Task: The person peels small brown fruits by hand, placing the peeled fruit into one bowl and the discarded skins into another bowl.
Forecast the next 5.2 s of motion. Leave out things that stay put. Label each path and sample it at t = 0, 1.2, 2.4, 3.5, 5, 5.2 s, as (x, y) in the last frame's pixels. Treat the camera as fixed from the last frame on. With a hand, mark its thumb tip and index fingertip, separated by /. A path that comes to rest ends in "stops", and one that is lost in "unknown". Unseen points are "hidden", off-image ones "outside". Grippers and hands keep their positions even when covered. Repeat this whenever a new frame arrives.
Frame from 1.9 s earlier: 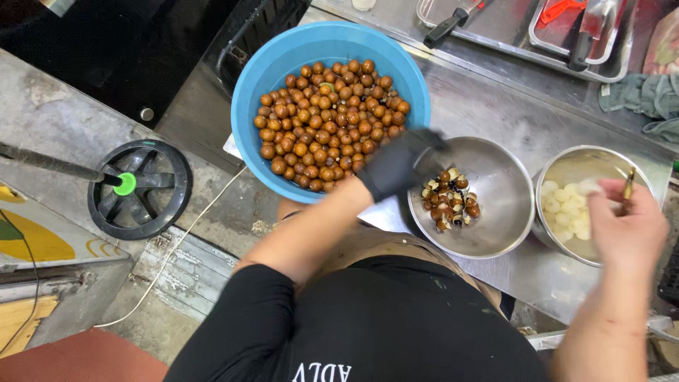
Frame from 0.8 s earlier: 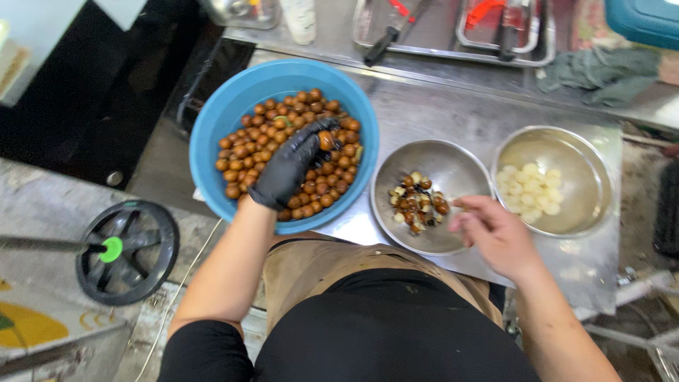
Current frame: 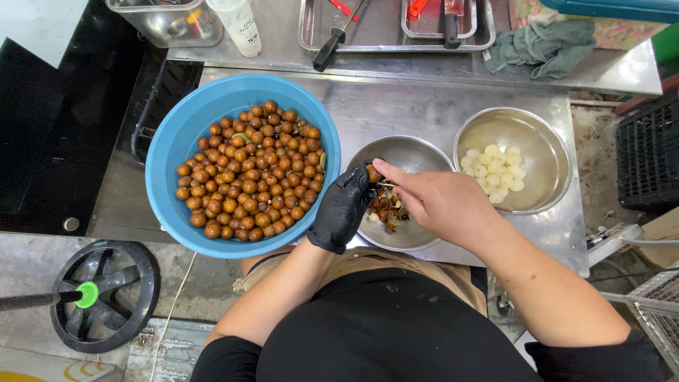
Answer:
thin brass pitting tool with wooden handle: (390, 186) (421, 162) (390, 193) (396, 190) (388, 200) (389, 204)
small brown longan: (372, 172) (386, 190) (376, 183) (379, 179) (379, 200) (376, 204)
left hand: (362, 173)/(376, 165) (380, 190)/(390, 181) (372, 182)/(381, 173) (369, 180)/(386, 176) (374, 183)/(379, 199) (375, 179)/(376, 214)
right hand: (400, 195)/(375, 165) (405, 172)/(401, 166) (398, 201)/(391, 193) (403, 199)/(399, 191) (397, 208)/(395, 199) (393, 211)/(390, 200)

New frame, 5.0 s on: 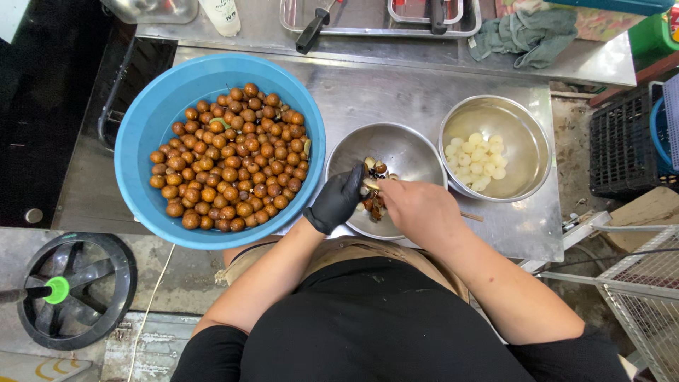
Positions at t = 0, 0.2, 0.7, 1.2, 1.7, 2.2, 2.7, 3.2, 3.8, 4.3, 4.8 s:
thin brass pitting tool with wooden handle: (377, 186) (377, 191) (375, 187) (381, 186) (379, 191) (381, 187) (379, 188) (381, 182) (396, 181) (399, 167) (400, 159)
small brown longan: (366, 186) (363, 189) (364, 186) (363, 182) (368, 188) (371, 183) (372, 183) (373, 177) (369, 166) (376, 170) (374, 165)
left hand: (361, 168)/(366, 185) (362, 163)/(363, 200) (362, 169)/(365, 194) (353, 164)/(362, 187) (370, 178)/(378, 177) (374, 168)/(362, 192) (372, 175)/(369, 177) (367, 168)/(367, 175) (360, 167)/(362, 162) (373, 181)/(377, 160) (363, 171)/(370, 158)
right hand: (386, 195)/(384, 185) (382, 198)/(379, 186) (383, 195)/(379, 183) (385, 196)/(381, 188) (384, 192)/(377, 205) (390, 187)/(384, 198) (383, 186)/(377, 198) (381, 182)/(375, 193) (392, 189)/(388, 195) (385, 176)/(385, 164) (388, 169)/(386, 172)

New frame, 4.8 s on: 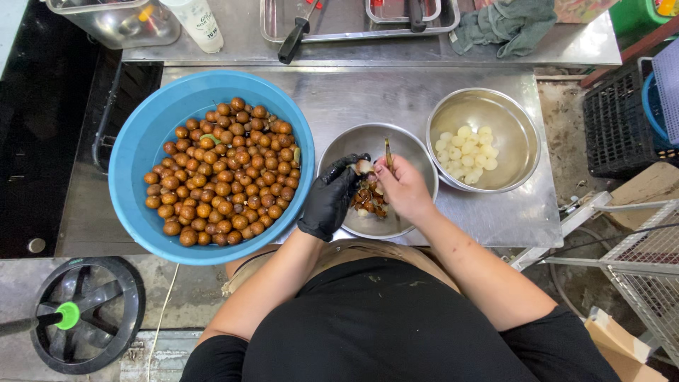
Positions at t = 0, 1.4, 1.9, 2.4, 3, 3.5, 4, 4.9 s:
thin brass pitting tool with wooden handle: (388, 159) (396, 177) (417, 176) (519, 131) (392, 169) (386, 182) (386, 180) hidden
small brown longan: (363, 167) (370, 177) (383, 184) (487, 145) hidden hidden hidden hidden
small brown longan: hidden hidden hidden hidden hidden (334, 148) (364, 168) (365, 174)
left hand: (352, 174)/(359, 161) (358, 188)/(359, 166) (380, 203)/(375, 180) (290, 165)/(280, 149) (254, 174)/(240, 162) (323, 151)/(333, 132) (354, 168)/(366, 154) (358, 174)/(367, 165)
right hand: (377, 169)/(375, 172) (391, 187)/(389, 180) (395, 184)/(394, 174) (498, 141)/(506, 122) (409, 175)/(392, 165) (390, 192)/(375, 168) (393, 185)/(371, 154) (393, 187)/(361, 169)

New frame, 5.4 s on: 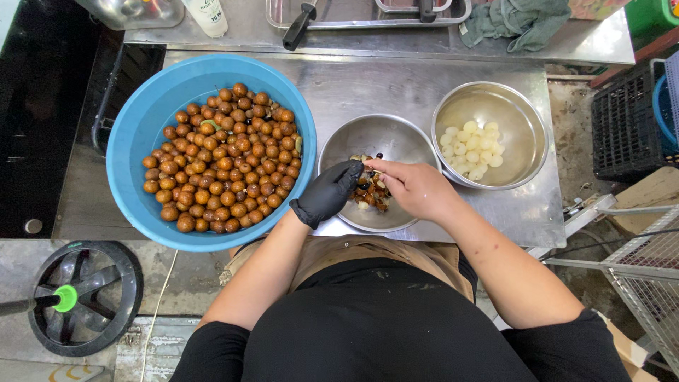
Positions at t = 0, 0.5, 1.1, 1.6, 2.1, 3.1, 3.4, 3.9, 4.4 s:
thin brass pitting tool with wooden handle: hidden (389, 171) (380, 167) (378, 169) (377, 176) (373, 188) (378, 185) (379, 190) (381, 183)
small brown longan: (364, 167) (364, 162) (364, 157) (363, 162) (365, 170) (361, 186) (366, 184) (367, 187) (366, 179)
left hand: (358, 169)/(364, 166) (360, 166)/(369, 147) (360, 166)/(365, 145) (362, 170)/(364, 149) (361, 171)/(368, 160) (355, 168)/(366, 190) (355, 178)/(365, 176) (361, 175)/(362, 183) (360, 167)/(367, 174)
right hand: (384, 177)/(368, 160) (395, 183)/(393, 169) (388, 179)/(382, 170) (385, 175)/(379, 166) (382, 182)/(381, 176) (377, 193)/(386, 193) (381, 191)/(386, 187) (382, 189)/(380, 184) (381, 183)/(379, 194)

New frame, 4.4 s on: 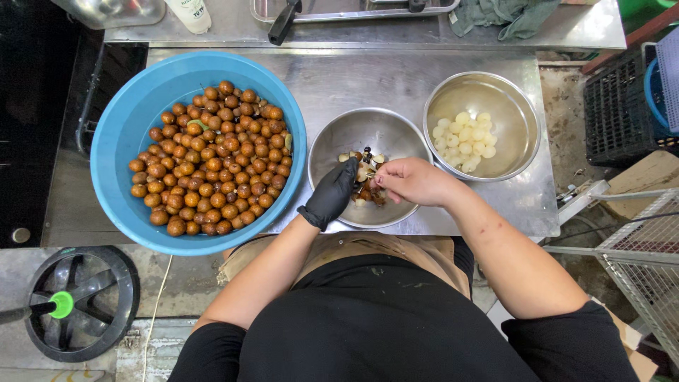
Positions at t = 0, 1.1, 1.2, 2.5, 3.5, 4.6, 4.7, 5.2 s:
thin brass pitting tool with wooden handle: (376, 178) (404, 150) (405, 147) (458, 130) (498, 205) (394, 177) (394, 177) (385, 180)
small brown longan: (361, 174) (373, 157) (377, 154) (423, 140) hidden hidden hidden hidden
small brown longan: hidden hidden hidden hidden (238, 179) (355, 160) (359, 163) (366, 170)
left hand: (354, 163)/(361, 169) (362, 165)/(357, 140) (365, 168)/(359, 140) (366, 183)/(366, 151) (235, 190)/(237, 168) (345, 164)/(357, 140) (350, 168)/(360, 144) (358, 177)/(368, 158)
right hand: (376, 178)/(374, 189) (386, 154)/(384, 150) (386, 154)/(383, 150) (430, 140)/(433, 137) (491, 207)/(492, 198) (398, 183)/(383, 163) (396, 185)/(382, 159) (392, 188)/(364, 161)

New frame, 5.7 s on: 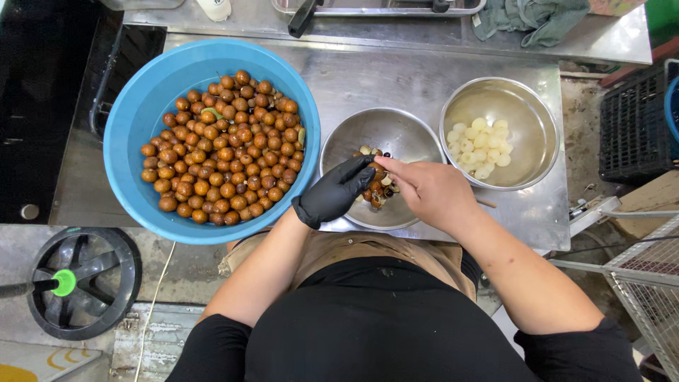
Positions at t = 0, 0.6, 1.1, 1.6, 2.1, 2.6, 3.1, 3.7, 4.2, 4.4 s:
thin brass pitting tool with wooden handle: (390, 178) (393, 166) (382, 159) (377, 167) (378, 181) (380, 182) (383, 173) (381, 176) (380, 184) (384, 177)
small brown longan: (376, 171) (369, 161) (365, 150) (368, 162) (366, 184) (370, 186) (374, 170) (375, 177) (375, 185) (376, 174)
left hand: (371, 173)/(381, 158) (365, 173)/(375, 153) (360, 163)/(364, 139) (360, 160)/(371, 148) (363, 164)/(363, 173) (371, 165)/(369, 188) (367, 169)/(376, 164) (373, 170)/(370, 175) (374, 168)/(367, 188) (368, 171)/(372, 164)
right hand: (395, 180)/(377, 159) (399, 174)/(392, 159) (387, 170)/(379, 162) (381, 176)/(384, 169) (385, 189)/(393, 190) (388, 189)/(394, 188) (387, 181)/(397, 182) (390, 186)/(397, 186) (388, 190)/(395, 189) (389, 182)/(392, 180)

